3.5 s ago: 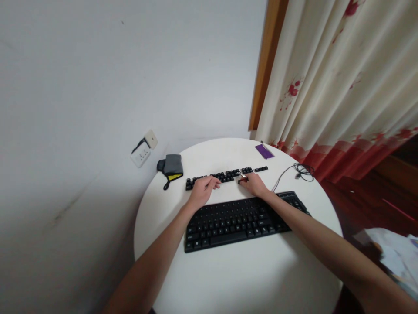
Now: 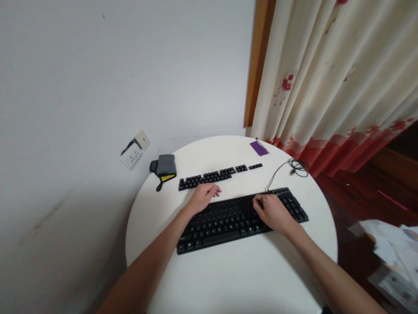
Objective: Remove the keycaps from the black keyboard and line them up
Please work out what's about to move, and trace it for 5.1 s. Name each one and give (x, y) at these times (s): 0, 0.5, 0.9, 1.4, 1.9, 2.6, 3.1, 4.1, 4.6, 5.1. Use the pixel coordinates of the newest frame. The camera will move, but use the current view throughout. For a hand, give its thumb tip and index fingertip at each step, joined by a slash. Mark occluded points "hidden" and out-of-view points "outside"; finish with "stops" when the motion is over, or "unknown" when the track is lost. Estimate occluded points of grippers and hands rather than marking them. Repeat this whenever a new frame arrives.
wire keycap puller: (262, 201) (267, 195) (262, 196) (252, 206) (254, 202) (251, 208) (246, 183) (241, 172) (240, 171) (244, 169)
black keycap: (255, 209) (256, 207) (247, 198) (235, 204) (238, 203) (238, 203) (239, 184) (236, 175) stops
left hand: (217, 186)/(221, 194) (218, 186)/(221, 193) (224, 193)/(226, 189) (235, 206)/(239, 200) (236, 203)/(241, 203) (237, 207)/(236, 202) (218, 181)/(221, 187) (213, 178)/(215, 185) (211, 178)/(213, 184) (201, 173)/(204, 179)
right hand: (254, 200)/(257, 210) (262, 194)/(261, 201) (256, 193)/(254, 200) (245, 205)/(239, 205) (246, 200)/(242, 202) (241, 206)/(237, 202) (241, 187)/(241, 186) (237, 178)/(240, 179) (237, 178)/(239, 179) (240, 175)/(242, 175)

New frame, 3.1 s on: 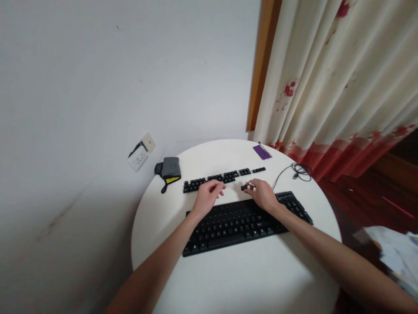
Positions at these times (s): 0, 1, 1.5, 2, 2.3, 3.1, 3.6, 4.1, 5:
black keyboard: (244, 222) (244, 222) (244, 222) (244, 222) (244, 222) (228, 225) stops
wire keycap puller: (251, 186) (244, 175) (244, 175) (249, 173) (287, 177) (291, 199) (258, 200) (258, 201) (254, 199)
black keycap: (244, 188) (240, 178) stops
left hand: (224, 184)/(226, 190) (218, 181)/(220, 188) (217, 181)/(219, 187) (207, 175)/(210, 182) (202, 172)/(204, 174) (205, 238)/(214, 208) (242, 207)/(243, 210) stops
right hand: (245, 190)/(246, 189) (241, 182)/(244, 182) (241, 181)/(243, 182) (244, 178)/(246, 179) (280, 178)/(281, 182) (285, 197)/(282, 204) (253, 197)/(253, 202) (254, 203)/(253, 207) (250, 201)/(253, 209)

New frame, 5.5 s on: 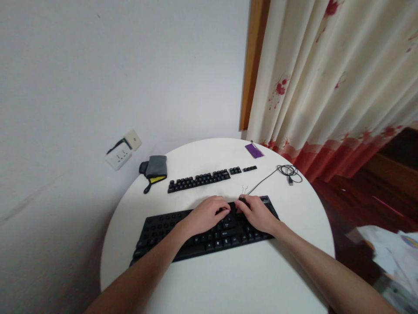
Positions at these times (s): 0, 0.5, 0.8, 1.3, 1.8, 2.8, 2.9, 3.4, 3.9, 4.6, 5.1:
wire keycap puller: (242, 200) (250, 197) (249, 197) (252, 196) (250, 199) (247, 176) (246, 175) (243, 173) (240, 172) (253, 191) (249, 202)
black keycap: (238, 215) (236, 211) (233, 206) (236, 206) (234, 204) (240, 183) (239, 182) (237, 178) stops
left hand: (230, 210)/(233, 214) (240, 218)/(240, 205) (237, 211)/(237, 204) (237, 209)/(243, 205) (236, 208)/(235, 203) (227, 199)/(229, 203) stops
right hand: (237, 201)/(240, 211) (242, 196)/(240, 205) (242, 196)/(236, 202) (243, 193)/(237, 197) (245, 195)/(240, 199) (243, 185)/(241, 182) (242, 185)/(241, 180) (239, 181)/(240, 180) (237, 179)/(237, 179) (248, 187)/(245, 197) (243, 210)/(243, 215)

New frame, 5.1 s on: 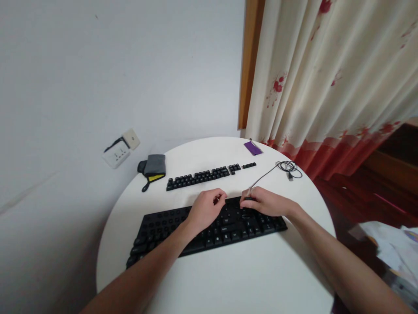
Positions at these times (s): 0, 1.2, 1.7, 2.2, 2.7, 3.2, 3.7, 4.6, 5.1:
wire keycap puller: (248, 196) (246, 191) (249, 183) (244, 189) (245, 187) (245, 186) (243, 188) stops
black keycap: (244, 213) (244, 213) (237, 201) (230, 203) (230, 200) (230, 200) (230, 201) (228, 196) (234, 196)
left hand: (224, 196)/(227, 201) (228, 201)/(229, 208) (235, 205)/(234, 196) (236, 207)/(234, 202) (232, 204)/(232, 196) (233, 205)/(236, 202) (234, 207)/(235, 201) (232, 205)/(231, 200) (232, 203)/(231, 198)
right hand: (242, 205)/(242, 210) (238, 194)/(244, 205) (241, 182)/(240, 195) (236, 189)/(236, 200) (236, 187)/(231, 192) (236, 185)/(232, 190) (236, 189)/(234, 199) (234, 191)/(229, 197) (236, 190)/(230, 196)

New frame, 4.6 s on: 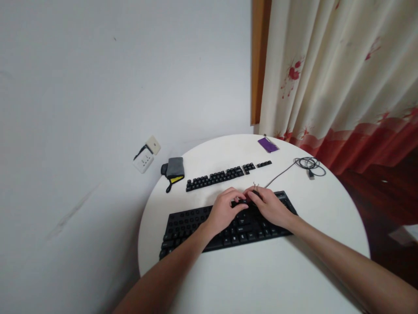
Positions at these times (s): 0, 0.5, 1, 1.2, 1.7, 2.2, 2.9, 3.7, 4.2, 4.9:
wire keycap puller: (253, 192) (256, 191) (254, 192) (254, 192) (260, 170) (257, 166) (258, 166) (268, 191) (268, 197) (267, 182)
black keycap: (242, 200) (247, 200) (243, 200) (244, 201) (253, 174) stops
black keycap: hidden hidden hidden hidden hidden hidden hidden (265, 212) (265, 212) (259, 199)
right hand: (249, 193)/(243, 198) (250, 191)/(245, 197) (248, 200)/(245, 198) (247, 202)/(247, 200) (256, 175)/(255, 173) (255, 173)/(256, 173) (255, 167)/(257, 172) (261, 195)/(263, 200) (262, 207)/(263, 210) (259, 181)/(259, 192)

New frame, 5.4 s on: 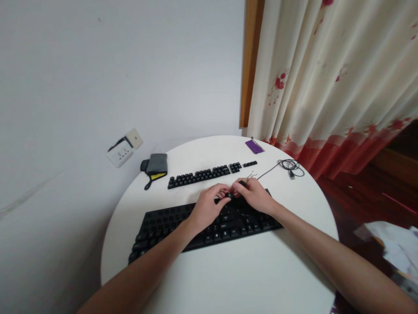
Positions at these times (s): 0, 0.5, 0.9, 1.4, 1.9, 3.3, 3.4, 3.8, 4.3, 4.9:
wire keycap puller: (243, 183) (242, 183) (241, 185) (242, 185) (246, 181) (257, 159) (262, 161) (264, 187) (260, 185) (237, 176)
black keycap: (231, 195) (230, 197) (231, 200) (228, 190) (233, 183) (241, 169) stops
black keycap: hidden hidden hidden hidden hidden hidden hidden (258, 201) (258, 201) (229, 196)
left hand: (230, 199)/(231, 191) (229, 199)/(234, 196) (231, 202)/(235, 200) (227, 193)/(229, 190) (226, 191)/(225, 183) (223, 189)/(227, 197) (225, 189)/(227, 199) (229, 196)/(232, 203) (229, 198)/(232, 204) (234, 200)/(233, 191)
right hand: (233, 184)/(230, 192) (231, 184)/(229, 193) (231, 186)/(235, 198) (235, 185)/(229, 186) (237, 184)/(235, 182) (251, 159)/(249, 165) (259, 155)/(252, 163) (256, 188)/(257, 194) (252, 186)/(256, 197) (232, 178)/(233, 190)

